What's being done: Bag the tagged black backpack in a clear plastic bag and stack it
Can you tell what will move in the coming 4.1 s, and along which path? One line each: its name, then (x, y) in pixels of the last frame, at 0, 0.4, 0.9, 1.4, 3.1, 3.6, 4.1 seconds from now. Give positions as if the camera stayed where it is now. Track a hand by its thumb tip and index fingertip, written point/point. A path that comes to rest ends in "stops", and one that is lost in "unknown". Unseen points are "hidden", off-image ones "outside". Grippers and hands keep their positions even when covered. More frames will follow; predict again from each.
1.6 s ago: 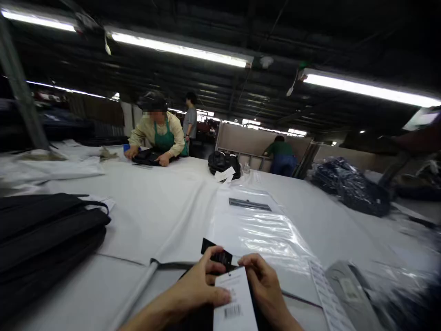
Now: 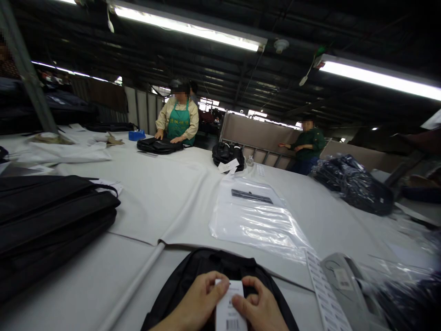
black backpack: (215, 308) (206, 309) (219, 312) outside stops
white barcode hang tag: (230, 308) (231, 296) (246, 301) (243, 311) hidden (218, 276) hidden
left hand: (228, 279)/(228, 286) (242, 251)/(235, 244) (241, 248)/(236, 243) (204, 318)/(214, 274) unknown
right hand: (233, 294)/(240, 285) (240, 281)/(232, 284) (246, 286)/(245, 291) (250, 304)/(248, 310) (213, 303)/(208, 278) (200, 294)/(201, 278) unknown

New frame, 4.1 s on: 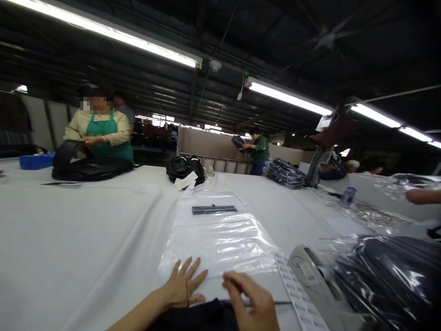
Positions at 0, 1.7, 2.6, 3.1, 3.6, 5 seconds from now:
black backpack: (200, 320) (206, 320) outside stops
clear plastic bag: (217, 244) (217, 244) (219, 251) (211, 251) (212, 253) (205, 255)

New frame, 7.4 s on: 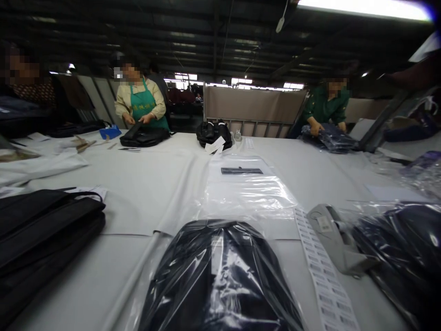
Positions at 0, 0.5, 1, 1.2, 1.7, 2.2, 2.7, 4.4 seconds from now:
black backpack: (220, 290) (220, 290) (220, 290) (220, 290) (220, 290) (220, 290) (223, 293) (223, 279)
clear plastic bag: hidden hidden (225, 266) (225, 301) outside outside outside outside

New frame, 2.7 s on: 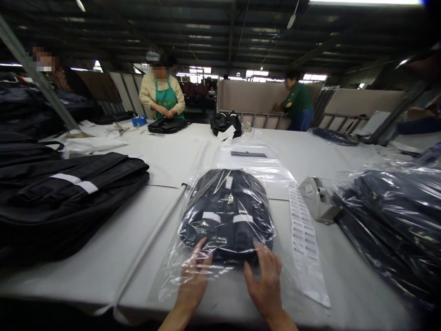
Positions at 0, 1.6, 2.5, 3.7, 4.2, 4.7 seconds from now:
clear plastic bag: (226, 232) (227, 241) (232, 244) (227, 233) stops
left hand: (208, 253)/(202, 239) (197, 312)/(205, 307) (157, 304)/(169, 288) (227, 268)/(232, 248) (235, 271)/(252, 272) (233, 272)/(250, 274)
right hand: (249, 262)/(256, 244) (295, 328)/(273, 307) (338, 320)/(331, 303) (256, 263)/(254, 264) (261, 272)/(259, 270) (274, 278)/(266, 278)

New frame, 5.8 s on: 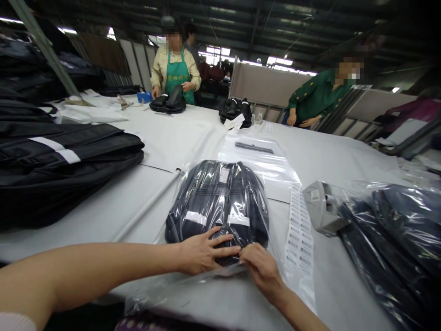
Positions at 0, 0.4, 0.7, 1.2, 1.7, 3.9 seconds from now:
clear plastic bag: (217, 222) (218, 216) (219, 218) (220, 219) (221, 218) (221, 210)
left hand: (214, 271)/(226, 272) (208, 253)/(210, 255) (194, 275)/(193, 240) (196, 243)/(207, 232) (188, 260)/(203, 249) unknown
right hand: (246, 260)/(241, 264) (245, 255)/(242, 259) (246, 253)/(243, 257) (246, 254)/(243, 258) (247, 255)/(244, 258) (243, 234)/(246, 244)

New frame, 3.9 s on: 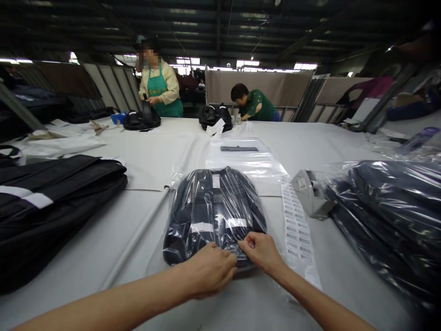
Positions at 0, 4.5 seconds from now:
right hand: (242, 241)/(246, 250) (318, 226)/(324, 231)

